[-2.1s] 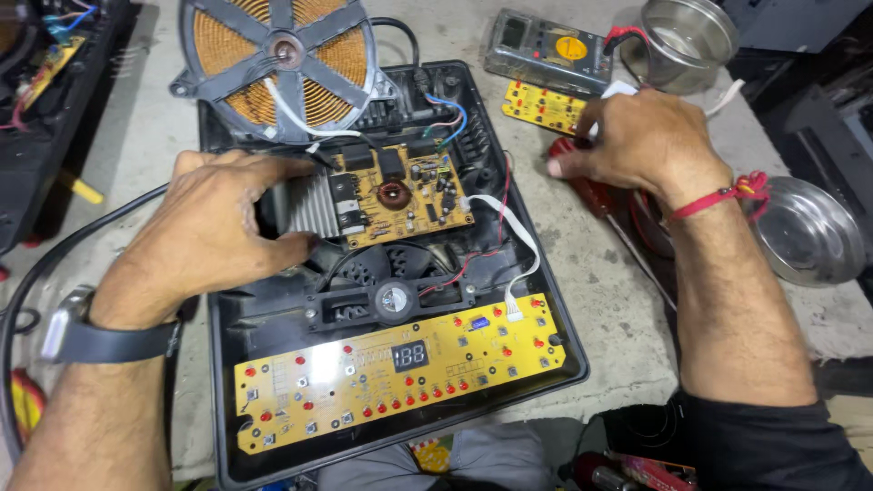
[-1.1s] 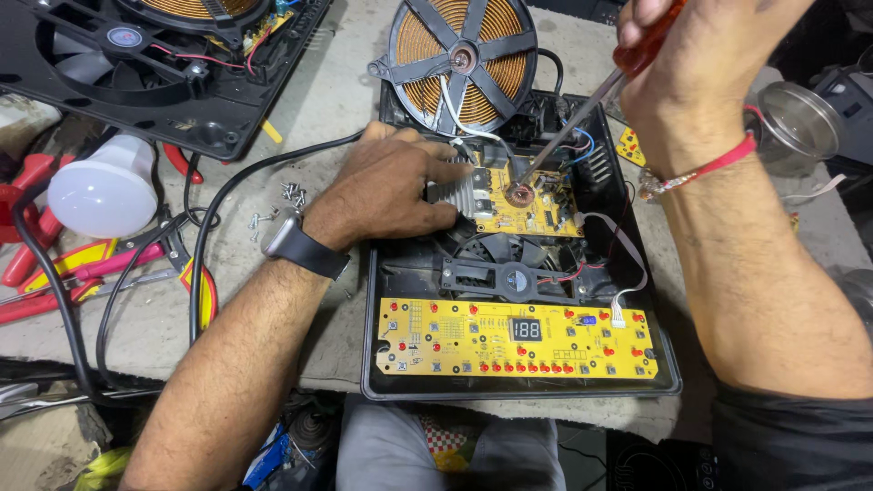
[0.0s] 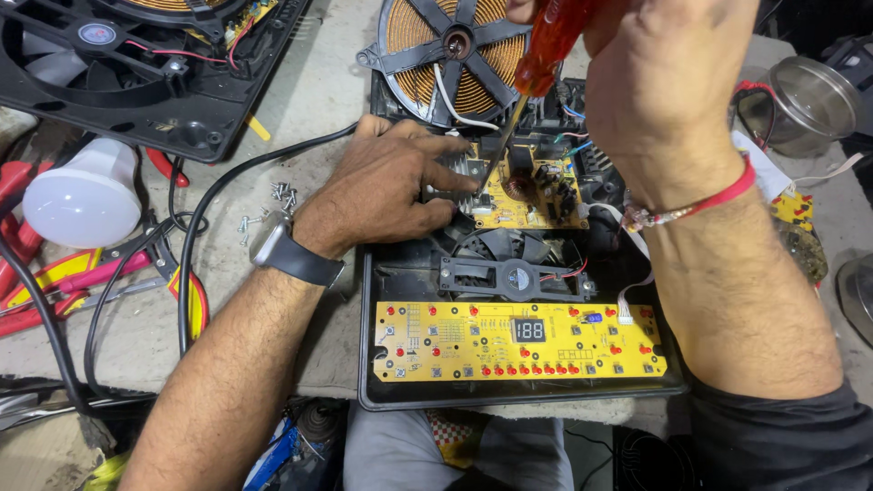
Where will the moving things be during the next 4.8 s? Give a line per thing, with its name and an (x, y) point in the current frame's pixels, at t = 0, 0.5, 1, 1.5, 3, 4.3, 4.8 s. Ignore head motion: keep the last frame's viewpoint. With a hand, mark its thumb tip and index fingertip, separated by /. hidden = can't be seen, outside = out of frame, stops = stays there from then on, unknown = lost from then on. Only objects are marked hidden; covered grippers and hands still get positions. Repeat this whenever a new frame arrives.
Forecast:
red-handled screwdriver: (528, 93) (521, 106) (521, 81) (527, 95) (540, 110) (721, 35) hidden
left hand: (440, 215)/(471, 192) (442, 215)/(470, 174) (527, 114)/(535, 116) (508, 167)/(522, 141) (498, 190)/(501, 113) (408, 139)/(443, 105) (325, 131)/(324, 124)
right hand: outside/(575, 11) outside/(594, 15) outside (529, 104)/(525, 51) (508, 141)/(506, 110) (816, 37)/(810, 49) unknown

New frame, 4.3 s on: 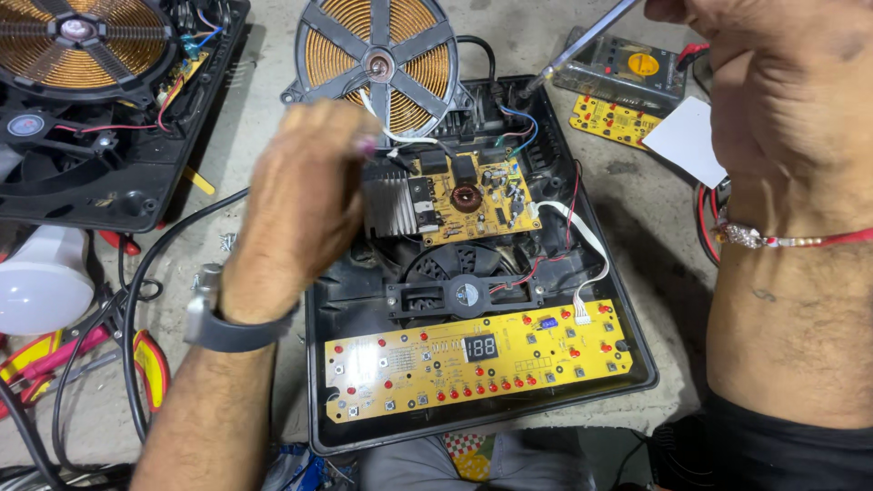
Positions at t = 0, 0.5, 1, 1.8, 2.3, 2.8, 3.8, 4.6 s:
red-handled screwdriver: (614, 16) hidden hidden (590, 170) (599, 184) (606, 182) stops
left hand: (344, 170)/(370, 131) (278, 170)/(277, 164) (299, 169)/(302, 167) (111, 82)/(97, 90) (119, 94)/(112, 103) (162, 102)/(155, 113) (203, 98)/(188, 94) (404, 195)/(402, 177)

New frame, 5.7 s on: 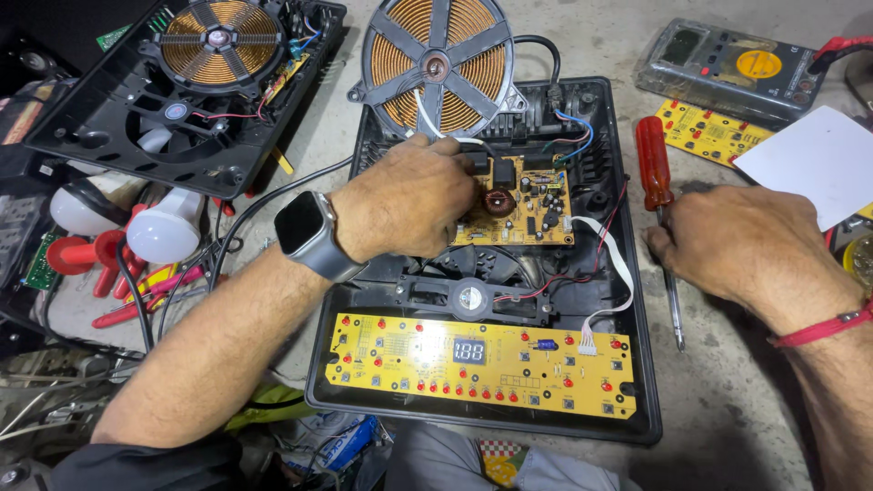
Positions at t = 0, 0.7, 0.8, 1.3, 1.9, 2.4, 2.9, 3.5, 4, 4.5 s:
circuit board with silver heatsink: (499, 206) (501, 203) (501, 204) (501, 202) (499, 179) (506, 208) (503, 206) (503, 207) stops
white ribbon cable: (621, 267) (621, 267) (621, 267) (621, 267) (618, 231) (647, 274) (625, 272) (624, 269) (622, 271) (628, 276)
left hand: (439, 220)/(438, 213) (434, 219)/(452, 198) (438, 219)/(466, 190) (437, 209)/(460, 174) (444, 165)/(466, 112) (450, 226)/(483, 197) (442, 213)/(444, 197) (444, 209)/(448, 195) (443, 214)/(449, 197) (445, 209)/(456, 197)
right hand: (654, 239)/(704, 249) (656, 232)/(696, 243) (656, 232)/(698, 242) (659, 216)/(705, 215) (599, 216)/(614, 162) (610, 247)/(589, 212) (573, 231)/(568, 206) (570, 225)/(568, 210) (567, 222)/(569, 212) (567, 228)/(572, 218)

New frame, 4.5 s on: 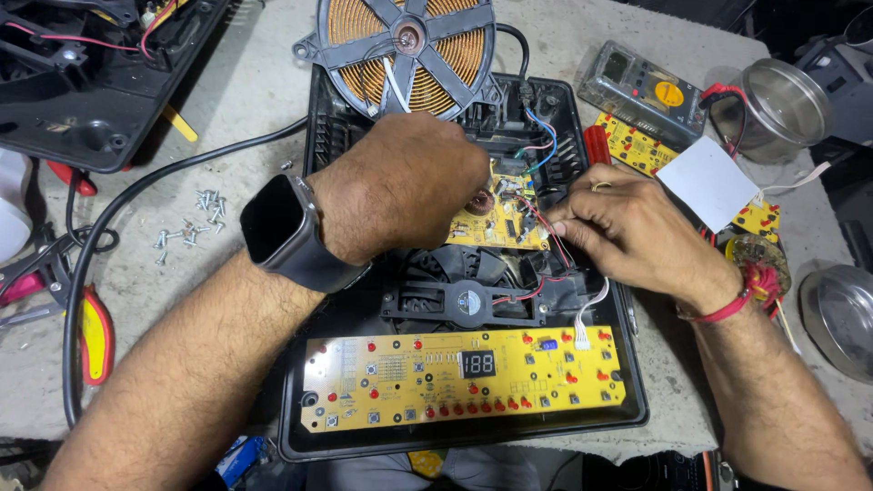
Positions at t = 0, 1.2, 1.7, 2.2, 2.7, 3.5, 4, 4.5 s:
circuit board with silver heatsink: (491, 211) (486, 203) (479, 203) (475, 201) (489, 206) (472, 202) (492, 108) (479, 106)
white ribbon cable: (603, 276) (604, 292) (594, 289) (610, 285) (625, 278) (611, 287) stops
left hand: (433, 205)/(446, 193) (502, 253)/(525, 234) (486, 229)/(530, 234) (487, 233)/(516, 232) (439, 219)/(486, 171) (397, 214)/(421, 157) (410, 65)/(401, 52) (402, 61)/(395, 101)
right hand: (553, 231)/(553, 221) (552, 238)/(562, 231) (571, 240)/(564, 228) (584, 224)/(581, 213) (609, 205)/(613, 184) (582, 217)/(573, 196) (582, 191)/(575, 171) (567, 196)/(569, 173)

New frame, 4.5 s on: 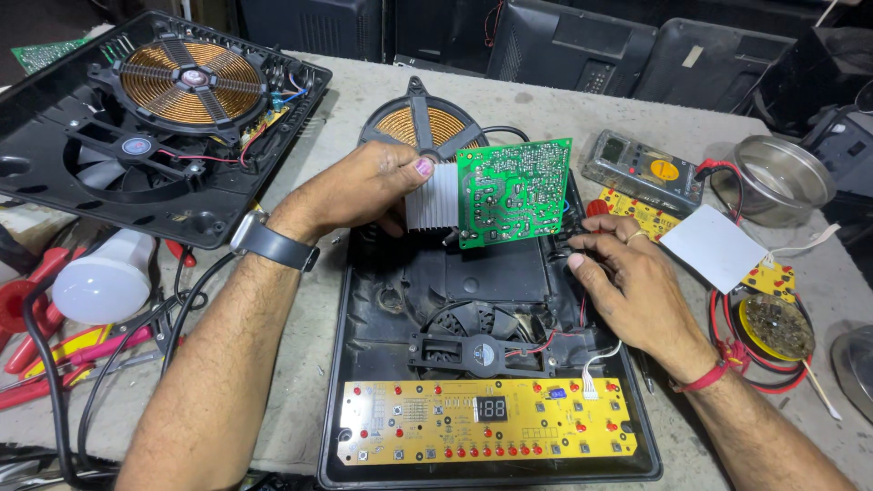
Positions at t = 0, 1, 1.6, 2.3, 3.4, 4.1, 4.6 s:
left hand: (427, 163)/(424, 191) (426, 163)/(435, 158) (425, 171)/(439, 168) (425, 175)/(441, 169) (425, 173)/(441, 168) (429, 160)/(442, 165) (421, 162)/(450, 147)

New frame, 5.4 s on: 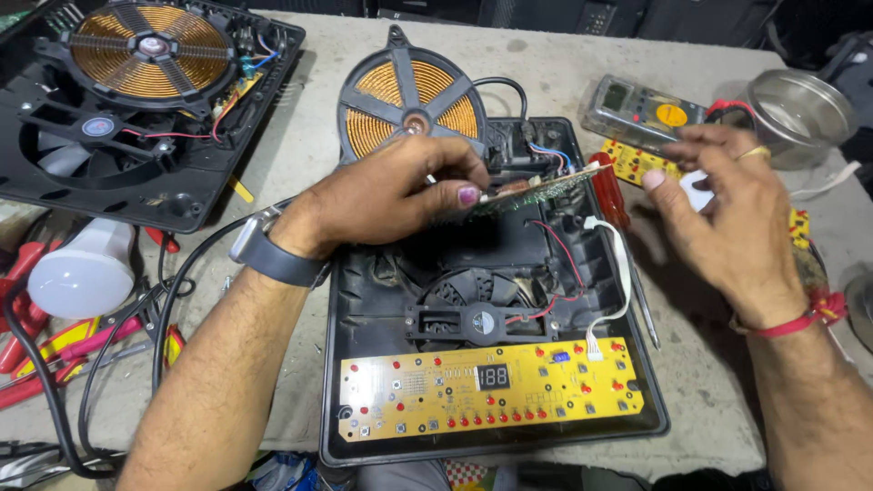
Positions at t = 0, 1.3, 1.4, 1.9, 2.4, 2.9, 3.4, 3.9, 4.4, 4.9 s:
circuit board with silver heatsink: (518, 194) (491, 245) (491, 244) (506, 248) (469, 168) (466, 164) (475, 158) stops
soldering iron with pale blue handle: hidden outside outside outside (820, 254) (636, 149) (592, 160) (587, 161) stops
left hand: (476, 206)/(482, 195) (463, 248)/(443, 242) (461, 250)/(443, 239) (477, 261)/(463, 250) (437, 148)/(442, 164) (422, 141)/(444, 142) (426, 137)/(439, 146) (431, 137)/(444, 144) (430, 139)/(444, 144) (427, 128)/(435, 145)
right hand: (649, 185)/(670, 156) outside outside outside outside (693, 148)/(670, 149) (620, 166)/(609, 152) (608, 171)/(603, 151) (611, 167)/(603, 152) (607, 166)/(598, 156)

